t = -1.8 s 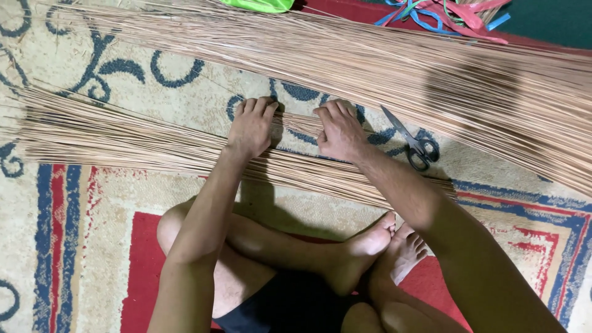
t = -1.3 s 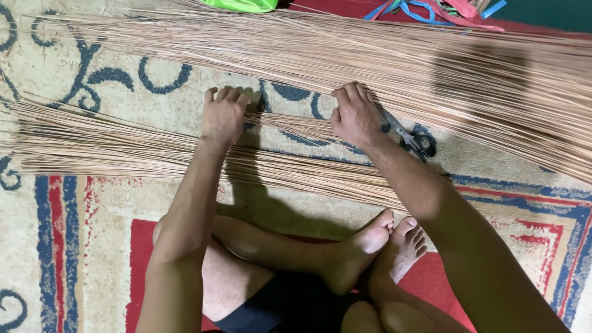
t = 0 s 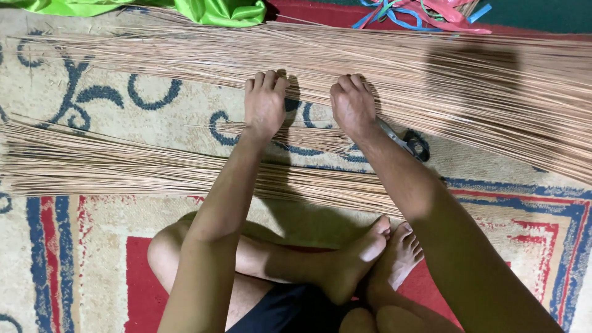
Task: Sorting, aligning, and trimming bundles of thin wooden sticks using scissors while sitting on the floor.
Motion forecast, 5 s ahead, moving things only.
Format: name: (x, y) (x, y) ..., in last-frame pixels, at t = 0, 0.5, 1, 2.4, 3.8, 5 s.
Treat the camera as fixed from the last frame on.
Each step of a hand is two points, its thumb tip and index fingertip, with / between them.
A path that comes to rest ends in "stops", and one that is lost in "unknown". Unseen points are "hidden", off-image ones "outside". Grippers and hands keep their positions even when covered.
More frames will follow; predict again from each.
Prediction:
few long thin wooden sticks: hidden (259, 82) (272, 111) (277, 152) (236, 153) (238, 141)
left hand: (280, 92)/(284, 87) (301, 87)/(305, 80) (335, 117)/(345, 114) (353, 163)/(353, 158) (349, 164)/(349, 163) (376, 155)/(376, 153)
right hand: (334, 96)/(337, 93) (337, 90)/(339, 88) (373, 122)/(374, 114) (376, 165)/(374, 160) (423, 179)/(424, 175) (429, 166)/(438, 154)

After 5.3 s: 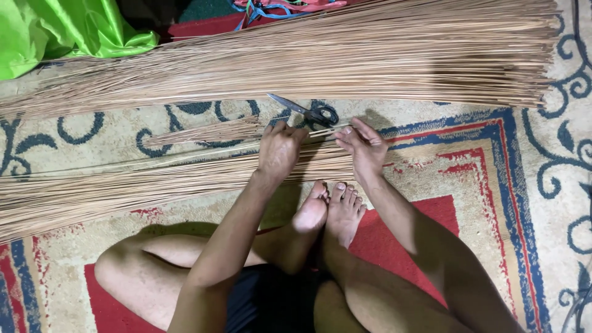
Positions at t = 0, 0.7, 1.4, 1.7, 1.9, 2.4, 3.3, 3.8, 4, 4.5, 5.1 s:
few long thin wooden sticks: (166, 158) (165, 161) (170, 158) (177, 158) (200, 149) (217, 154) (283, 153) (310, 149) (323, 153) (352, 146) (391, 160)
left hand: (304, 135)/(305, 134) (304, 137)/(306, 140) (293, 146)/(292, 150) (303, 152)/(303, 156) (288, 147)/(292, 154) (296, 152)/(299, 156) (287, 157)/(294, 157) (273, 159)/(280, 157) (292, 161)/(298, 161) (260, 151)/(265, 153) (287, 151)/(284, 143)
right hand: (348, 129)/(355, 119) (350, 126)/(357, 116) (349, 123)/(356, 104) (327, 149)/(324, 148) (341, 145)/(336, 144) (317, 154)/(314, 150) (324, 156)/(320, 155) (329, 154)/(327, 153) (319, 161)/(317, 159) (355, 151)/(353, 156) (310, 155)/(310, 159)

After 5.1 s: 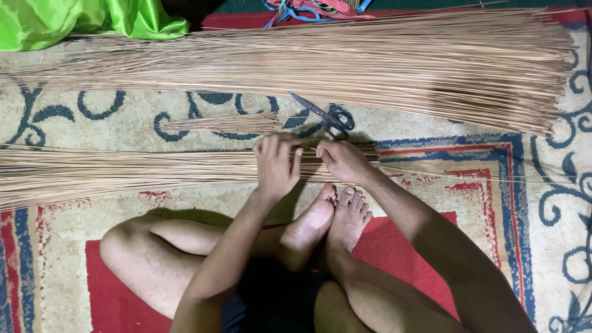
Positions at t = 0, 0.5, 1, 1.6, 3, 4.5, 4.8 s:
black-handled scissors: (325, 116) (325, 116) (325, 116) (325, 116) (302, 122) (283, 126) (278, 127)
few long thin wooden sticks: (402, 170) (423, 182) (421, 183) (418, 183) (417, 181) (409, 182) (407, 183)
left hand: (301, 150)/(300, 142) (257, 138)/(256, 124) (254, 138)/(254, 124) (254, 139)/(260, 128) (274, 144)/(283, 137) stops
right hand: (323, 157)/(322, 161) (325, 164)/(321, 160) (324, 166)/(323, 165) (325, 170)/(322, 167) (320, 137)/(336, 127) (304, 135)/(316, 125) (297, 136)/(312, 124)

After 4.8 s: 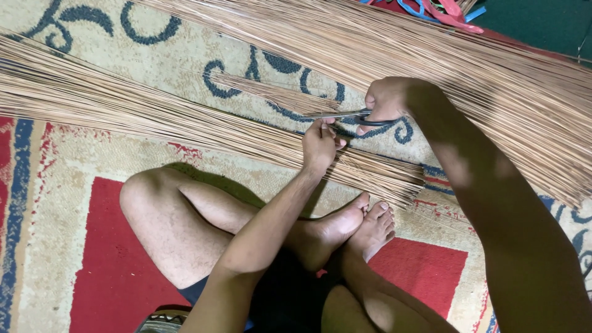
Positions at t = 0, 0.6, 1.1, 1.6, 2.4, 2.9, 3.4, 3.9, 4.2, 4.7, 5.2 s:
black-handled scissors: (348, 115) (339, 107) (380, 114) (367, 121) stops
few long thin wooden sticks: (453, 215) (449, 214) (446, 213) (447, 219) (462, 208) (395, 172) (356, 150) (296, 126) (261, 119) (243, 116) (239, 117)
left hand: (322, 126)/(335, 123) (309, 128)/(321, 123) (299, 128)/(310, 122) (295, 127)/(307, 122) (292, 119)/(261, 93) (316, 147)/(319, 144) (331, 149)/(328, 141) (269, 127)/(270, 121) (317, 148)/(315, 137) (315, 144)/(318, 144) (332, 153)/(329, 151)
right hand: (363, 132)/(380, 123) (357, 121)/(365, 108) (393, 133)/(394, 123) (385, 130)/(391, 128) (368, 167)/(362, 167) (372, 173)/(366, 169) (379, 168)/(372, 163) (408, 166)/(402, 164) (381, 165)/(378, 163) (421, 175)/(412, 174) (415, 177)/(416, 171)

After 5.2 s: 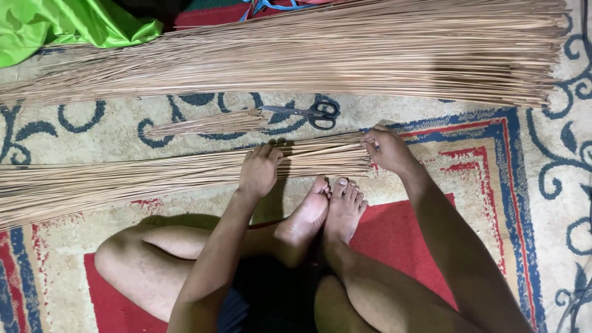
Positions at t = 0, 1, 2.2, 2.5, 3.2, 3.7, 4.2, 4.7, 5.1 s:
few long thin wooden sticks: hidden hidden hidden hidden (224, 94) (208, 98) (219, 129) (228, 137) (220, 137)
left hand: (279, 159)/(277, 158) (286, 166)/(281, 144) (288, 186)/(289, 146) (266, 141)/(261, 122) (232, 92)/(230, 94) (227, 93)/(226, 95) (260, 125)/(262, 124) (265, 137)/(261, 137) (261, 136)/(259, 139)
right hand: (367, 147)/(365, 143) (363, 180)/(364, 132) (335, 133)/(329, 114) (301, 112)/(298, 101) (279, 91)/(281, 88) (284, 92)/(282, 87) (287, 127)/(284, 120) (322, 127)/(318, 124) (320, 131)/(316, 125)

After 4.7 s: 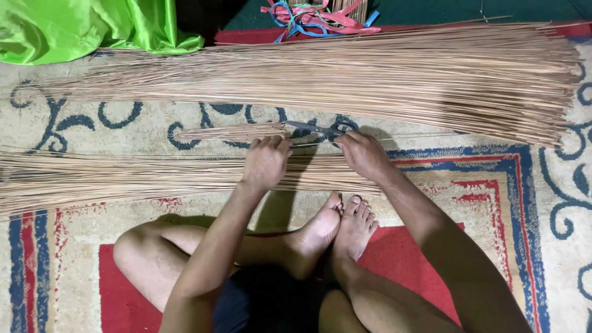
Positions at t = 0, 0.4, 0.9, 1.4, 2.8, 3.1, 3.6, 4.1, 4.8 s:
few long thin wooden sticks: (254, 147) (247, 147) (225, 157) (193, 149) (202, 163) (200, 163) stops
left hand: (289, 151)/(285, 150) (285, 150)/(283, 152) (300, 160)/(294, 158) (250, 155)/(248, 151) (331, 166)/(330, 163) (327, 169)/(326, 167) (327, 161)/(325, 162) (322, 153)/(325, 154) (321, 149)/(324, 149)
right hand: (344, 146)/(340, 143) (341, 149)/(338, 144) (330, 155)/(326, 152) (361, 153)/(357, 150) (383, 170)/(379, 166) (383, 170)/(384, 169) (386, 166)/(382, 161) (382, 140)/(385, 130) (380, 138)/(390, 128)

